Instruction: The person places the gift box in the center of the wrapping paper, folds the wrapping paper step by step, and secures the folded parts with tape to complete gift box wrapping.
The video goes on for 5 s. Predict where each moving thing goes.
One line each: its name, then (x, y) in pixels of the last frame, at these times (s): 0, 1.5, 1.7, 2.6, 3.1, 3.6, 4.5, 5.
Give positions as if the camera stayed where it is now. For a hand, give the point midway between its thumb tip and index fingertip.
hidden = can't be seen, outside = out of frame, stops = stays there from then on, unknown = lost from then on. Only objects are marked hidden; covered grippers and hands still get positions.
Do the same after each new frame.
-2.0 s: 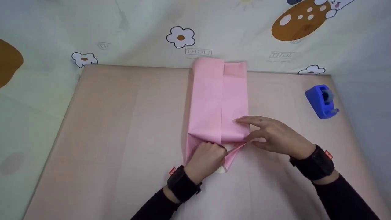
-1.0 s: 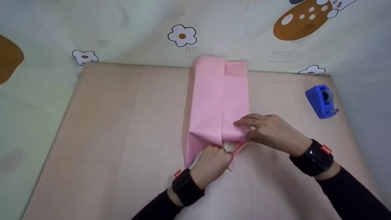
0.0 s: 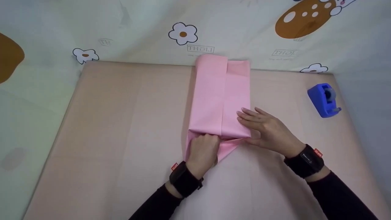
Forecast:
left hand: (211, 147) (209, 148) (209, 147) (215, 126) (221, 130) (222, 127) (184, 134) (202, 126)
right hand: (238, 132) (229, 138) (229, 144) stops

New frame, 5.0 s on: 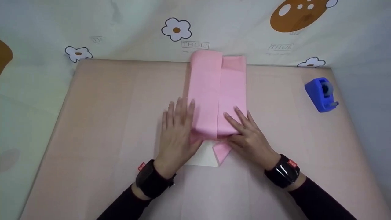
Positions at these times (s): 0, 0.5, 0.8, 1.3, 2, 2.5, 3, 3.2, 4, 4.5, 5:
left hand: (198, 124) (203, 113) (203, 115) (182, 126) (181, 123) (200, 133) (203, 140) (206, 137) (212, 120) (216, 122) (216, 119)
right hand: (225, 143) (224, 143) (223, 142) (223, 141) (223, 139) (221, 137) (221, 137) (221, 137) (218, 134) (217, 125) (223, 126)

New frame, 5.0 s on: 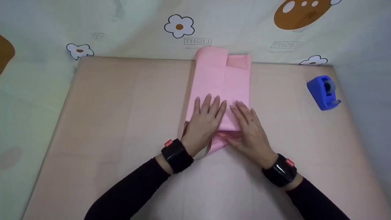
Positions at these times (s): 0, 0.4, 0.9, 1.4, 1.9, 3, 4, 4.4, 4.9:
right hand: (226, 124) (247, 129) (239, 141) (237, 148) (238, 154) (239, 150) (236, 153) (234, 154) (226, 161)

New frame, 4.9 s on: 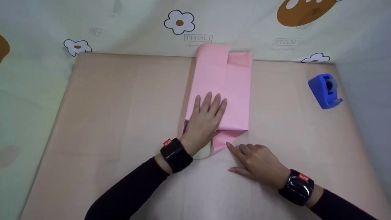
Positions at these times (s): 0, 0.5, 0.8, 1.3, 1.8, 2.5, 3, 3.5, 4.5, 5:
left hand: (220, 118) (219, 118) (223, 119) (236, 120) (236, 119) (242, 119) stops
right hand: (226, 160) (215, 173) (213, 176) (214, 176) (214, 177) (214, 178) (223, 164) (226, 166) (243, 132) (243, 134)

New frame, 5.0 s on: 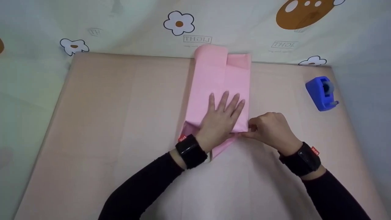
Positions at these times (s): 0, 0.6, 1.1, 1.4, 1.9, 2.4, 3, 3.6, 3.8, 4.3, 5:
left hand: (238, 121) (239, 121) (237, 120) (234, 119) (235, 117) (215, 123) (214, 120) (221, 127) (226, 158) (219, 180) (219, 180)
right hand: (242, 135) (244, 135) (239, 129) (233, 124) stops

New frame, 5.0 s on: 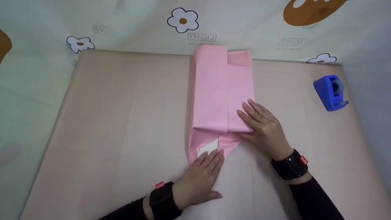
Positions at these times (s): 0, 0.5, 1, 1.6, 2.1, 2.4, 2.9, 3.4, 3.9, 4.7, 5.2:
left hand: (221, 179) (238, 173) (242, 166) (232, 176) (220, 186) (213, 177) (188, 152) (190, 149) (190, 148) (195, 149) (223, 127)

